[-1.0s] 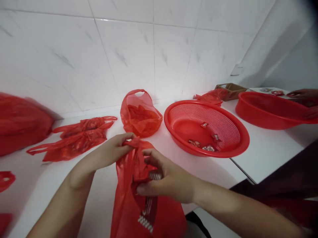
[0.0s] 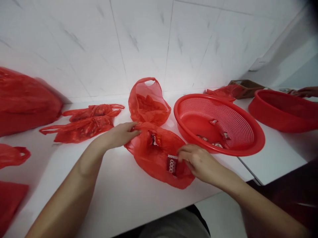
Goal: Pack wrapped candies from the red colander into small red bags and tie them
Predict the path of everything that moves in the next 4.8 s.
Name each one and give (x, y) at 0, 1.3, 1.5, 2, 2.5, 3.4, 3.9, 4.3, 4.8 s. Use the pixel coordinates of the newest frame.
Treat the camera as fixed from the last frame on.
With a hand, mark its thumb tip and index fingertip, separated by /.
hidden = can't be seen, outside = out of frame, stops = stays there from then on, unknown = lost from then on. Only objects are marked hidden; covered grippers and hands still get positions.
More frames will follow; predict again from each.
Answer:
red and gold wedding candy: (156, 139) (159, 144) stops
small red wrapped candy: (214, 122) (214, 122) (214, 122) (214, 122) (211, 121) (215, 119) (162, 169) stops
handful of red patterned candies: (211, 142) (211, 142) (211, 142) (211, 142) (211, 142) (211, 142) (209, 141) (207, 140) (205, 139)
left hand: (143, 133)/(142, 134) (143, 135)/(141, 138) (144, 135)/(143, 139) (145, 139)/(145, 142) (144, 134)/(146, 136) (145, 134)/(147, 135) (147, 135)/(149, 136) (147, 136)/(149, 138) (146, 137)/(148, 139)
right hand: (185, 158)/(179, 164) (159, 139)/(156, 135) (158, 140)/(157, 135) (208, 114)/(210, 104) (208, 115)/(209, 114) (213, 123)/(213, 124) (176, 133)/(174, 129) unknown

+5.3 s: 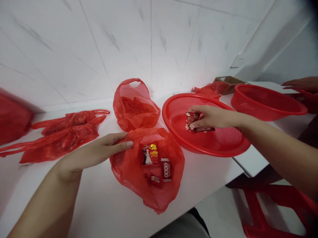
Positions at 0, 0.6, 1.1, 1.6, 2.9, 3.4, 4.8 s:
small red plastic bag: (148, 169) (144, 171) (142, 170) hidden (135, 159) (130, 158) hidden
red plastic colander: (206, 125) (206, 125) (208, 130) (214, 116) stops
handful of red patterned candies: (196, 122) (138, 181) (138, 181) (138, 181) hidden hidden hidden
left hand: (131, 146)/(137, 143) (129, 140)/(135, 137) (129, 138)/(134, 132) unknown
right hand: (192, 125)/(191, 122) (164, 140)/(156, 134) (187, 172)/(175, 157) (174, 181)/(163, 166) (181, 138)/(176, 105) (182, 96)/(183, 112) (91, 153)/(87, 123)

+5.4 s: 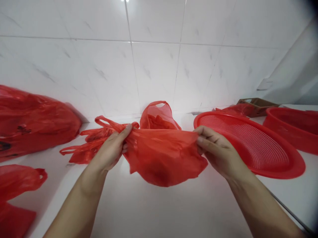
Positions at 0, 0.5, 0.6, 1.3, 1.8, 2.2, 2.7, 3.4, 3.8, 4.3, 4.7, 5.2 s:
small red plastic bag: (164, 157) (156, 161) (153, 165) (154, 154) (158, 167) (155, 154) (160, 134) (157, 171) (162, 177) (163, 176) (163, 175) (165, 182)
left hand: (132, 123)/(135, 135) (141, 133)/(148, 139) (139, 134)/(147, 141) (150, 148)/(149, 150) (142, 138)/(147, 133) (147, 140)/(153, 136) (124, 124)/(127, 130) (151, 136)/(157, 134) (154, 156)/(159, 156) (151, 165)/(156, 157) (154, 162)/(158, 158) (160, 167)/(165, 159)
right hand: (190, 141)/(188, 144) (153, 136)/(148, 124) (144, 135)/(139, 132) (158, 126)/(148, 124) (150, 138)/(144, 142) (161, 120)/(161, 120) (183, 106)/(185, 107) (163, 155)/(162, 150) (173, 160)/(171, 164) (177, 157)/(176, 160) (176, 158)/(173, 160) (169, 166)/(169, 164)

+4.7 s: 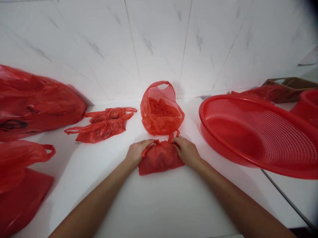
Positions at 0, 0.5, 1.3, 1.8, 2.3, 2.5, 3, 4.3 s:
small red plastic bag: (160, 159) (161, 164) (157, 159) (157, 153) (140, 155) (104, 152) (100, 145) (100, 145)
red bag holding spare bags: (161, 110) (161, 110) (161, 110) (161, 110) (161, 110) (161, 110) (161, 110) (180, 129)
left hand: (151, 146)/(156, 142) (156, 152)/(163, 144) (134, 131)/(132, 144) (129, 129)/(123, 120) (128, 144)/(132, 142) (106, 138)/(109, 137) (152, 131)/(153, 118) (158, 140)/(159, 133)
right hand: (175, 144)/(172, 145) (166, 150)/(167, 149) (189, 140)/(187, 133) (184, 143)/(180, 141) (183, 137)/(182, 133) (177, 143)/(175, 141) (177, 140)/(174, 134) (254, 114)/(258, 111)

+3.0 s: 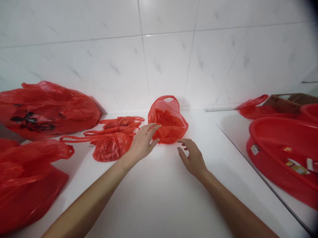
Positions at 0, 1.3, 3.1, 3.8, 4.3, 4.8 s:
small red plastic bag: hidden (226, 137) (182, 77) (214, 200) (220, 208) (227, 218)
red bag holding spare bags: (167, 120) (182, 138) (176, 114) stops
red plastic colander: (287, 159) (287, 159) (287, 159) outside (286, 170) (286, 170)
pair of red and white candy packets: (312, 165) (312, 165) (312, 165) (312, 165) (267, 169) (296, 165)
left hand: (158, 138)/(159, 126) (163, 147)/(164, 141) unknown
right hand: (180, 148)/(177, 142) (250, 127)/(254, 124) (221, 126)/(214, 126) (248, 156)/(249, 146) (273, 196)/(257, 170) (299, 185)/(276, 157)

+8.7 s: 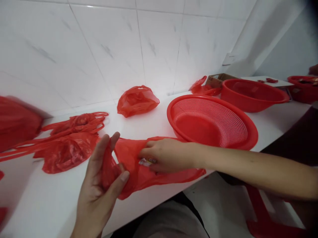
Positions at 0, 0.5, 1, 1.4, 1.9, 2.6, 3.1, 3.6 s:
small red plastic bag: hidden (142, 168) (127, 157) (118, 143) (109, 172) (103, 141) (104, 144) (138, 156)
white and yellow wrapped candy: (146, 161) (143, 167) hidden hidden hidden hidden hidden hidden
right hand: (151, 166)/(139, 165) (199, 172)/(188, 167) (167, 89)/(157, 89) (104, 40)/(107, 33) (76, 81)/(80, 57) (135, 133)/(141, 136) (134, 113)/(131, 105) (124, 94)/(130, 96)

